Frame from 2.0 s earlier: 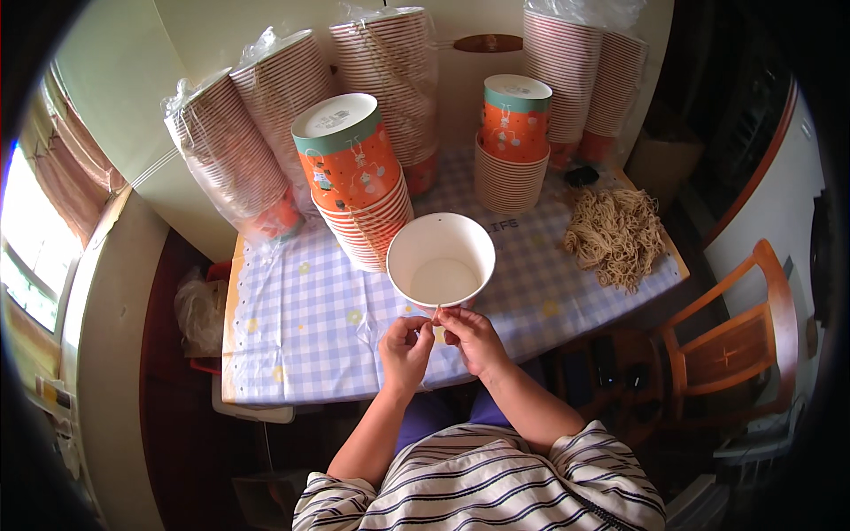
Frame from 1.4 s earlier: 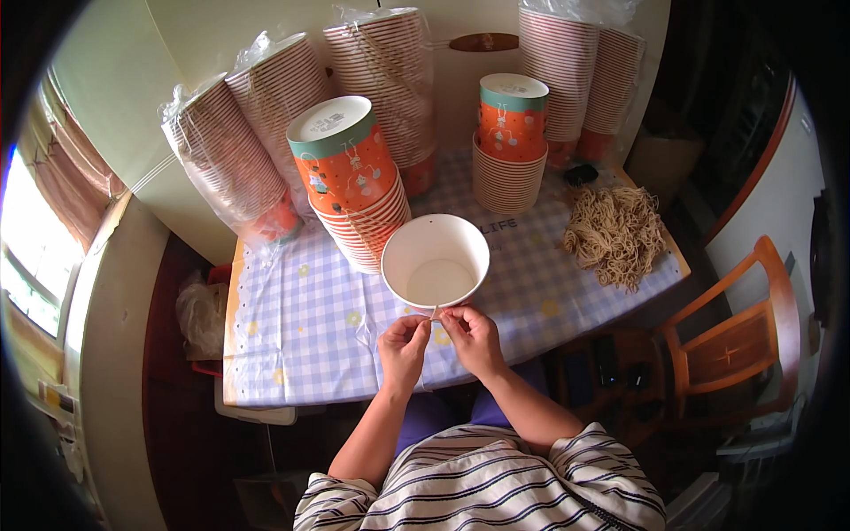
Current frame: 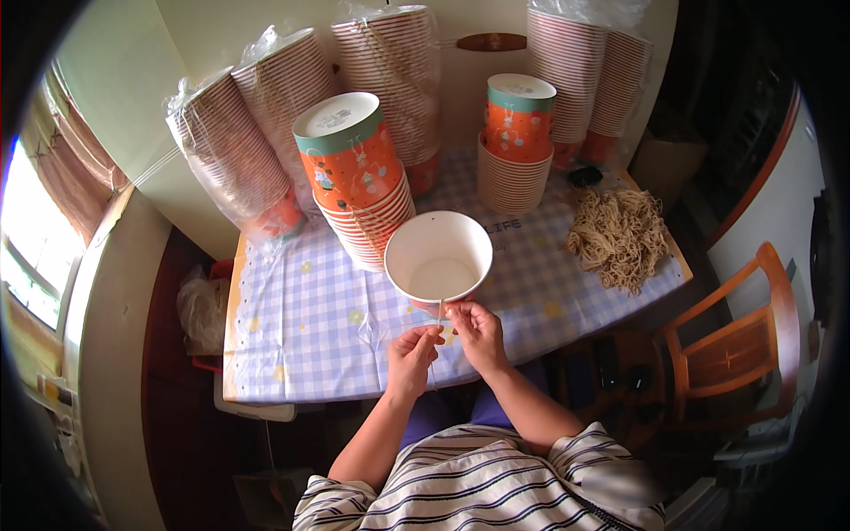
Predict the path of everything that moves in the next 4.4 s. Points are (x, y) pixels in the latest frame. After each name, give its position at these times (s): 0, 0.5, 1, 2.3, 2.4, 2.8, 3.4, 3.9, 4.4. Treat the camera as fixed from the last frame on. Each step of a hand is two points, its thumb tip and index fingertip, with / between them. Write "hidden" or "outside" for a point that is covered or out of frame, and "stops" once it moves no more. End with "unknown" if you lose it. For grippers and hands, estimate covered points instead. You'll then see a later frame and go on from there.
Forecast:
left hand: (433, 330)/(438, 329) (438, 337)/(441, 335) (439, 337)/(441, 335) (431, 319)/(432, 297) (437, 309)/(444, 288) (436, 302)/(447, 286) (438, 309)/(446, 290) (431, 317)/(431, 305) (426, 312)/(430, 302)
right hand: (449, 311)/(449, 309) (441, 328)/(438, 326) (451, 327)/(442, 325) (453, 307)/(447, 311) (450, 304)/(444, 309) (445, 314)/(439, 320) (445, 308)/(438, 315) (440, 328)/(439, 324) (450, 320)/(448, 317)

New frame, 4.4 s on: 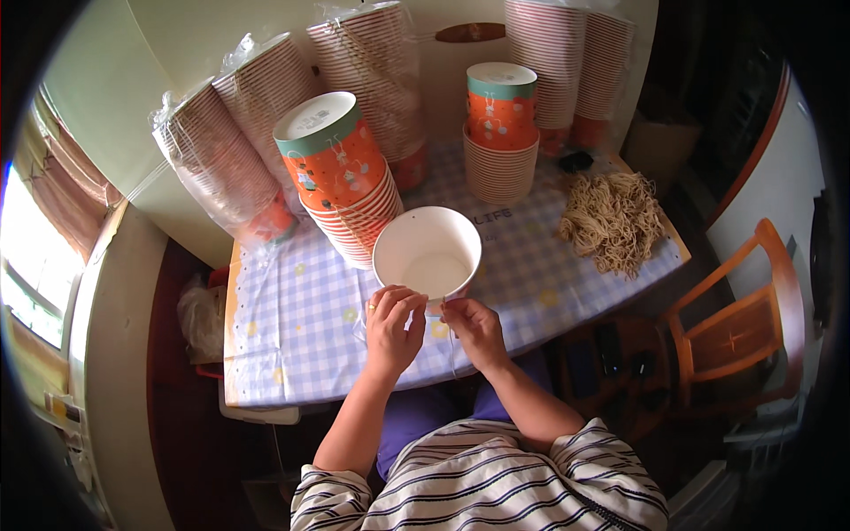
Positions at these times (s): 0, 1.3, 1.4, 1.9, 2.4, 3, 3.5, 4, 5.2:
left hand: (418, 306)/(421, 295) (426, 303)/(427, 291) (427, 303)/(431, 290) (428, 302)/(432, 293) (429, 300)/(431, 295) (428, 300)/(430, 294) (432, 302)/(442, 282) stops
right hand: (443, 312)/(441, 310) (449, 296)/(439, 301) (448, 296)/(438, 303) (442, 300)/(436, 306) (441, 302)/(435, 310) (440, 306)/(434, 308) (441, 306)/(436, 310) (439, 305)/(435, 310) (445, 310)/(440, 311)

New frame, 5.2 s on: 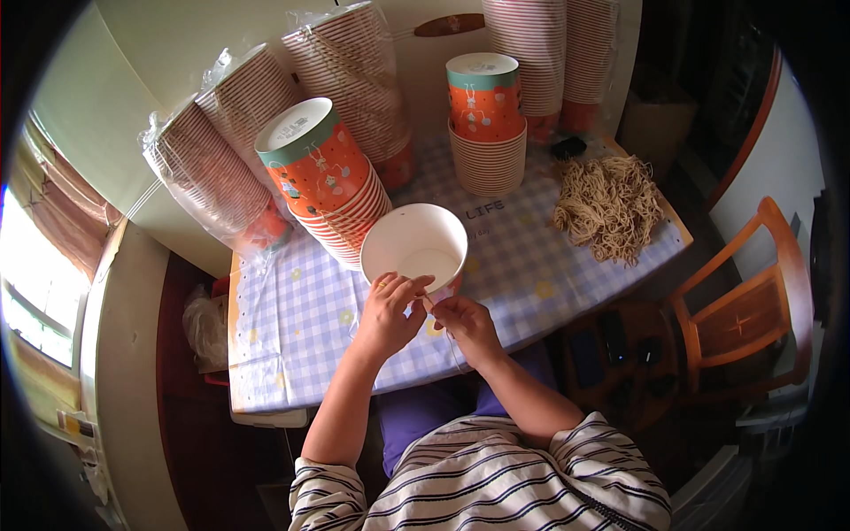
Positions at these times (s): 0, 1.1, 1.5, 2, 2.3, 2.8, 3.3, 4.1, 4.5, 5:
orange paper bucket with white interior: (414, 252) (417, 253) (416, 253) (418, 258) (441, 255) (449, 254) stops
piece of tan twine: (429, 304) (433, 301) (436, 298) (455, 341) (480, 311) (456, 366) (442, 366) (451, 369) (451, 374) (432, 375)
left hand: (418, 299)/(430, 279) (428, 302)/(435, 281) (424, 301)/(424, 279) (446, 362)/(461, 368) (394, 381)/(405, 389) (432, 379)/(438, 389) (422, 357)/(451, 371) (453, 390)/(457, 390) (446, 394)/(448, 394) (429, 376)/(435, 379)
right hand: (437, 309)/(432, 310) (434, 303)/(431, 305) (440, 299)/(437, 299) (464, 295)/(460, 299) (509, 262)/(504, 266) (467, 352)/(469, 335) (447, 362)/(447, 356) (460, 354)/(463, 353) (452, 399)/(423, 362) (441, 377)/(435, 370)

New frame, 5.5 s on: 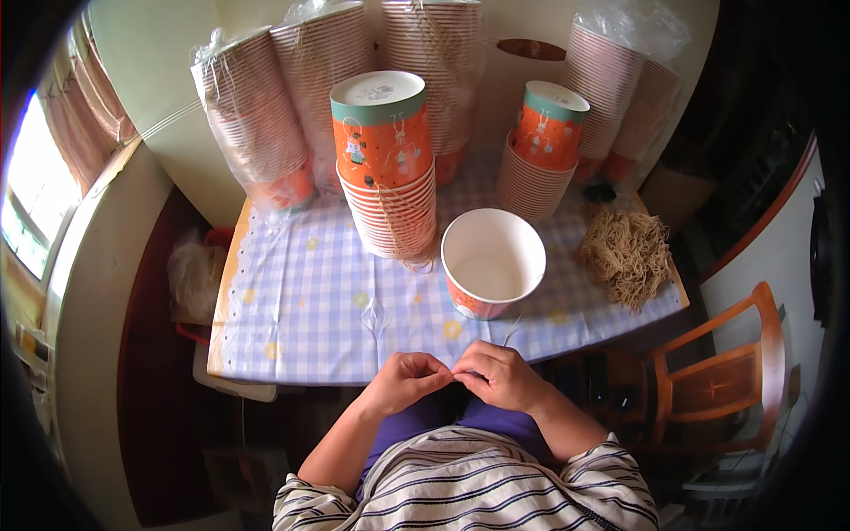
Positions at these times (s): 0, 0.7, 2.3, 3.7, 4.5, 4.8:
orange paper bucket with white interior: (491, 262) (491, 262) (487, 281) (491, 281) stops
piece of tan twine: (452, 374) (460, 338) (434, 272) (459, 324) (461, 304) (449, 310)
left hand: (446, 375)/(448, 378) (446, 347)/(454, 341) (428, 278)/(428, 274) (440, 344)/(445, 342) (454, 312)/(454, 310) (443, 314)/(447, 315)
right hand: (461, 375)/(461, 369) (468, 346)/(474, 339) (451, 268)/(452, 271) (500, 342)/(490, 317) (455, 300)/(446, 294) (469, 283)/(472, 277)

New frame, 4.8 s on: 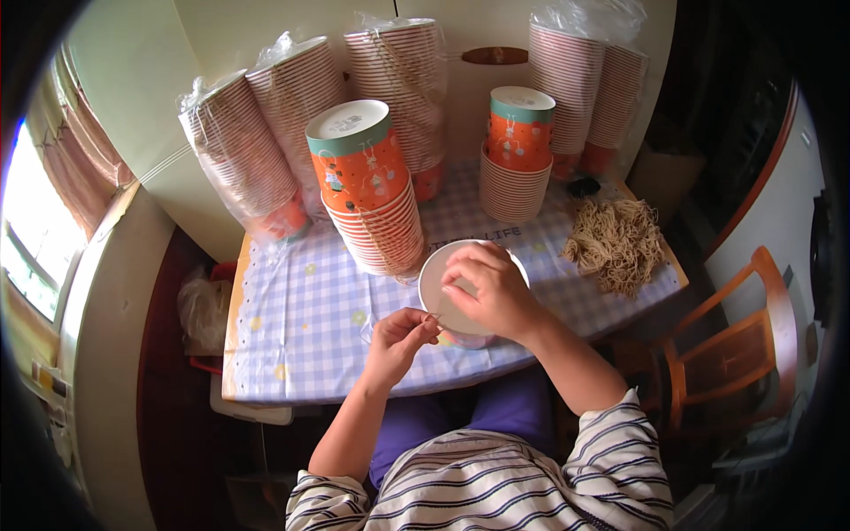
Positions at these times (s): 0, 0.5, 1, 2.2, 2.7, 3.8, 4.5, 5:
orange paper bucket with white interior: (473, 292) (473, 292) (473, 292) (449, 280) (454, 277) (460, 274) stops
left hand: (431, 322)/(436, 323) (429, 324)/(435, 326) (432, 330)/(433, 327) (427, 344)/(424, 342) (433, 343)/(428, 340) (435, 346)/(436, 345) (433, 341)/(435, 338) (442, 336)/(438, 337)
right hand: (450, 290)/(452, 284) (451, 325)/(446, 315) (449, 328)/(450, 322) (444, 346)/(439, 341) (450, 337)/(442, 333) (455, 331)/(446, 331) (450, 335)/(443, 327) (448, 338)/(447, 338)

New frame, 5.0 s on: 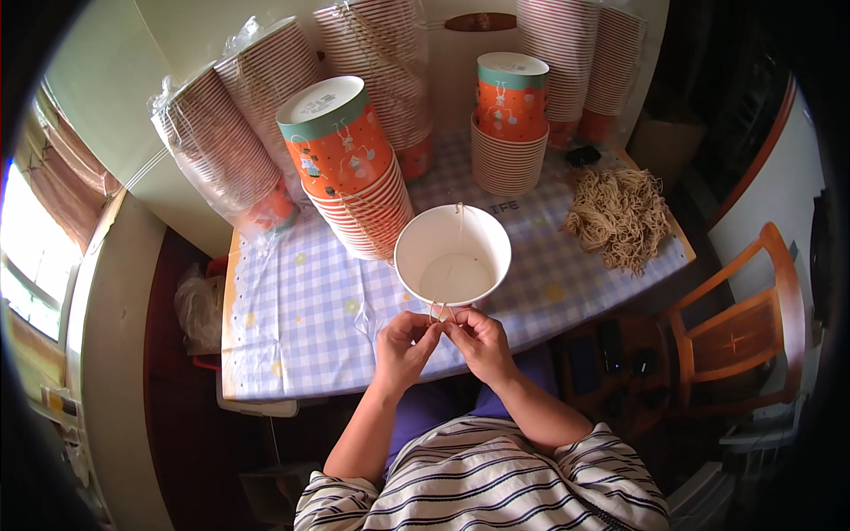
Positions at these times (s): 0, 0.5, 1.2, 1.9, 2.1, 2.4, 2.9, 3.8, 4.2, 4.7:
left hand: (438, 324)/(435, 324) (441, 319)/(440, 319) (422, 320)/(417, 306) (433, 330)/(433, 321) (433, 329)/(433, 323) (433, 331)/(431, 326) (437, 337)/(437, 333) (431, 344)/(431, 339) stops

